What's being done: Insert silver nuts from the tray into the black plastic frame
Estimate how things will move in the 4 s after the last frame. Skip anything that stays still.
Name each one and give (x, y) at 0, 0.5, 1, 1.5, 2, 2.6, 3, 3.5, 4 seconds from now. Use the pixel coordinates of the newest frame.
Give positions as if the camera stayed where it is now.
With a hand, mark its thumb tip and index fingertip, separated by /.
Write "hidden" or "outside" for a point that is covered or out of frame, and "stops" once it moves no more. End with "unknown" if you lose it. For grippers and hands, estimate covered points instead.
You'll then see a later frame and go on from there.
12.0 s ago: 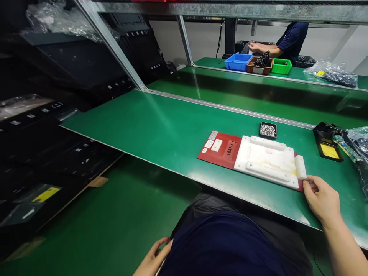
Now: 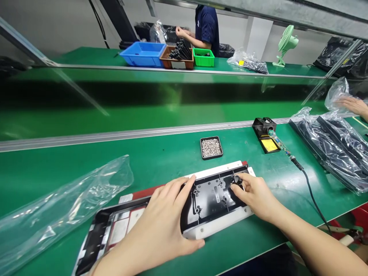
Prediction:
silver nut: hidden hidden hidden hidden hidden hidden hidden (189, 207) (181, 213)
left hand: (198, 237)/(197, 179) (196, 247)/(195, 180) (204, 257)/(203, 193) (195, 230)/(196, 196) (164, 215)/(175, 210) (155, 204)/(170, 200) (171, 216)/(181, 200) (170, 215)/(185, 196) (168, 216)/(184, 196)
right hand: (233, 186)/(234, 186) (233, 183)/(236, 182) (208, 152)/(205, 147) (212, 151)/(210, 151) (213, 153)/(209, 151) (212, 151)/(206, 152) (179, 215)/(167, 221) (197, 206)/(184, 207) (190, 213)/(184, 213)

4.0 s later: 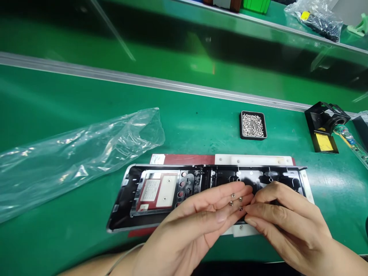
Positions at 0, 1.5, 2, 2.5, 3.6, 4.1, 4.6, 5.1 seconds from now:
silver nut: (241, 209) (273, 180) stops
silver nut: (240, 199) (241, 194) (244, 198) (248, 209) (248, 220) (252, 218) (256, 216) (277, 205)
silver nut: (233, 195) (231, 192) (234, 196) (242, 206) (245, 225) (250, 224) (250, 228) (238, 209)
silver nut: (231, 203) (231, 200) (233, 203) (239, 213) (241, 227) (244, 226) (243, 229) (231, 210)
left hand: (227, 210)/(242, 184) (211, 205)/(232, 180) (216, 215)/(236, 185) (222, 234)/(240, 195) (225, 254)/(245, 206) (230, 242)/(253, 202) (224, 237)/(249, 200) (203, 216)/(227, 187)
right hand: (256, 215)/(246, 211) (280, 180)/(274, 182) (286, 194)/(276, 192) (263, 214)/(248, 205) (260, 219)/(250, 219) (263, 230)/(251, 217) (288, 248)/(260, 221) (286, 209)/(278, 207)

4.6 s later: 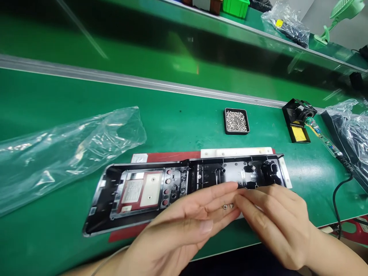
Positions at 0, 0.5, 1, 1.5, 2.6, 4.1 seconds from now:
silver nut: (236, 195) (257, 188) (256, 185) hidden hidden hidden
silver nut: (231, 205) (221, 193) (221, 192) (221, 200) (218, 172) hidden
silver nut: (225, 207) (216, 196) (215, 195) (218, 201) (183, 179) hidden
left hand: (208, 216)/(230, 183) (189, 204)/(212, 177) (189, 200)/(213, 174) (204, 215)/(227, 181) (159, 185)/(192, 156) (188, 223)/(217, 173)
right hand: (261, 214)/(240, 199) (265, 190)/(258, 189) (276, 201)/(260, 192) (248, 211)/(233, 207) (227, 169)/(225, 176) (218, 193)/(209, 201)

